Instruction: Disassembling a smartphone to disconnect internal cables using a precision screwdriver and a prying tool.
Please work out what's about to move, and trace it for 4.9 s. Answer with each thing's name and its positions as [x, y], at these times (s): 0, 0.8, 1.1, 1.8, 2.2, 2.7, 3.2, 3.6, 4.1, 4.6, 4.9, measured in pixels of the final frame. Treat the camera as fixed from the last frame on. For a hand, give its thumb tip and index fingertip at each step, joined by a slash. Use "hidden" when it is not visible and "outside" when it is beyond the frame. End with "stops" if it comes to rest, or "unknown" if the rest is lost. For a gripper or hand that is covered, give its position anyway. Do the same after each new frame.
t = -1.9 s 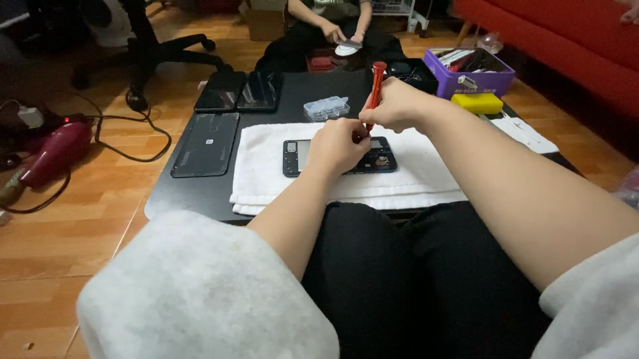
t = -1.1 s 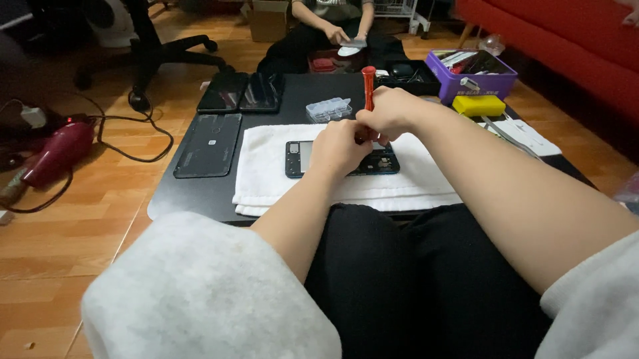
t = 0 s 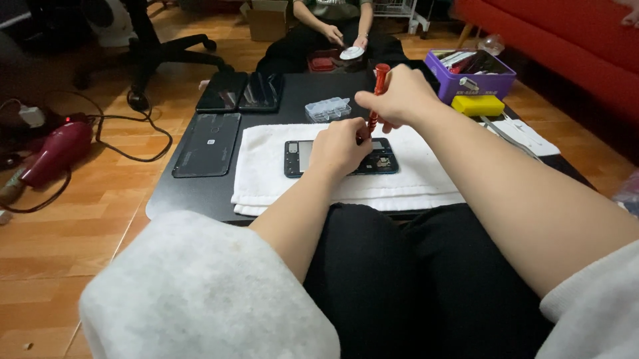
left hand: [364, 141]/[364, 142] [364, 140]/[368, 144] [372, 143]/[368, 140] [371, 145]/[369, 141] [372, 145]/[368, 141] [373, 144]/[368, 142] [367, 143]/[367, 145] [367, 136]/[372, 140] [370, 143]/[369, 136] [369, 143]/[370, 137] [348, 128]/[356, 120]
right hand: [363, 99]/[382, 114] [368, 110]/[374, 118] [365, 110]/[368, 118] [363, 120]/[381, 122] [362, 122]/[378, 121] [364, 125]/[376, 125] [365, 127]/[375, 126] [371, 124]/[374, 125] [367, 127]/[374, 125] [369, 123]/[371, 128] [361, 122]/[367, 127]

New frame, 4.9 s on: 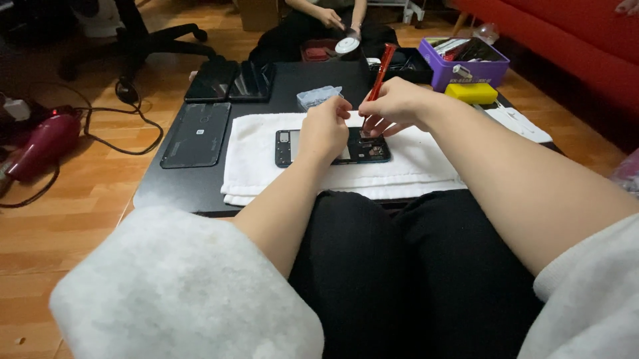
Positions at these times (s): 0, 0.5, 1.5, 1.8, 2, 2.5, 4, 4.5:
red precision screwdriver: [376, 87] [382, 87] [380, 92] [379, 89] [382, 88] [387, 82] [376, 107] [373, 105]
left hand: [340, 117]/[349, 108] [344, 123]/[356, 124] [355, 127]/[359, 130] [354, 129]/[360, 136] [354, 130]/[360, 135] [356, 131]/[358, 134] [357, 140]/[353, 120] [350, 136]/[354, 122]
right hand: [353, 110]/[360, 115] [361, 113]/[365, 115] [362, 114]/[358, 120] [362, 114]/[358, 113] [364, 113]/[361, 114] [371, 104]/[369, 105] [368, 112]/[362, 111] [366, 116]/[363, 119]

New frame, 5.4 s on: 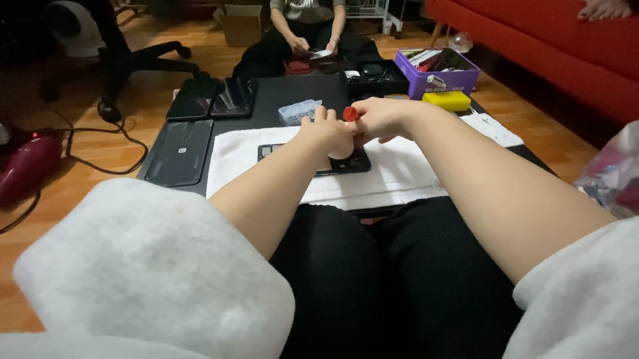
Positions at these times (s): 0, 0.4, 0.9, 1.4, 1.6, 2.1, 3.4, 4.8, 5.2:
left hand: [346, 145]/[341, 132] [336, 155]/[340, 130] [333, 149]/[341, 137] [323, 149]/[329, 139] [333, 149]/[340, 136] [334, 147]/[346, 127] [338, 145]/[340, 135] [337, 147]/[333, 135] [343, 144]/[338, 141]
right hand: [343, 131]/[344, 129] [343, 133]/[344, 129] [340, 131]/[344, 129] [348, 131]/[348, 132] [349, 131]/[348, 134] [353, 127]/[352, 132] stops

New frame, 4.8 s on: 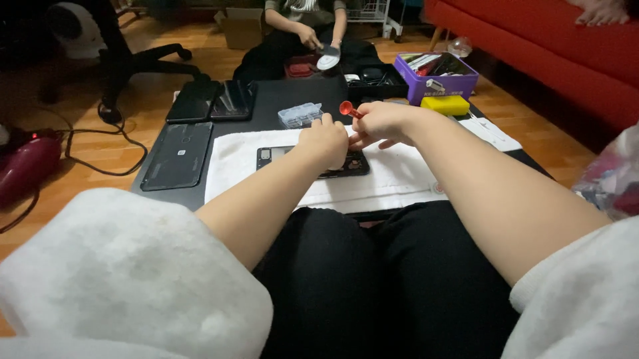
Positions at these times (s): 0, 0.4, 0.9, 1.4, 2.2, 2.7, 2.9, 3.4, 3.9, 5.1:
red precision screwdriver: [355, 114] [355, 115] [356, 115] [356, 115] [359, 115] [359, 116] [359, 116] [361, 118] [368, 116] [356, 108]
left hand: [336, 150]/[332, 138] [342, 147]/[337, 144] [329, 149]/[336, 136] [321, 131]/[322, 122] [299, 119]/[297, 119] [284, 116]/[291, 111] [279, 117]/[292, 117] [286, 116]/[294, 115] [285, 115]/[291, 113] [333, 147]/[341, 143]
right hand: [354, 128]/[347, 132] [355, 129]/[347, 130] [355, 128]/[347, 131] [355, 128]/[347, 132] [354, 124]/[347, 125] [355, 125]/[347, 127] [356, 123]/[353, 130] [356, 123]/[356, 128] [348, 116]/[355, 120] [335, 106]/[345, 119]

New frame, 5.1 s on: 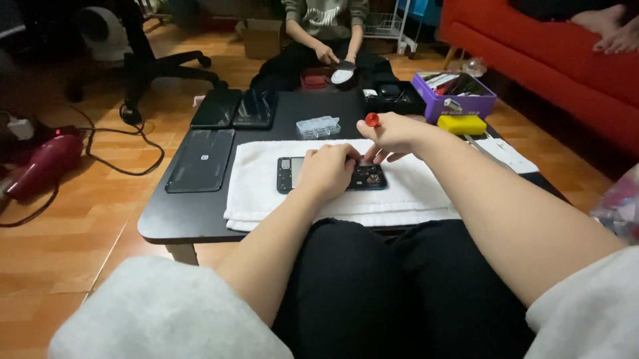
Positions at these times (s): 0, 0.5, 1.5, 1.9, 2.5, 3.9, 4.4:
red precision screwdriver: [375, 125] [382, 116] [383, 111] [374, 114] [389, 118] [392, 117] [396, 119]
right hand: [355, 122]/[363, 134] [359, 115]/[372, 137] [358, 120]/[376, 135] [352, 125]/[370, 134] [366, 129]/[370, 138] [375, 119]/[374, 134] [378, 124]/[376, 137]

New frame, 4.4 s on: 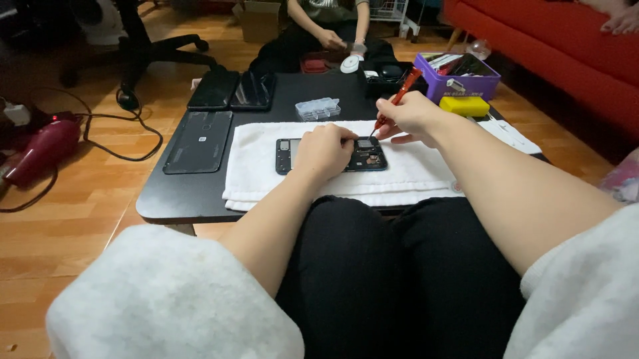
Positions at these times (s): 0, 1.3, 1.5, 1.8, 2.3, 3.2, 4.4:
red precision screwdriver: [396, 99] [390, 114] [381, 125] [379, 126] [378, 123] [410, 91] [424, 125]
right hand: [378, 103]/[376, 118] [374, 116]/[382, 116] [366, 145]/[378, 124] [369, 150]/[372, 129] [378, 142]/[371, 126] [400, 106]/[410, 89] [424, 106]/[397, 131]

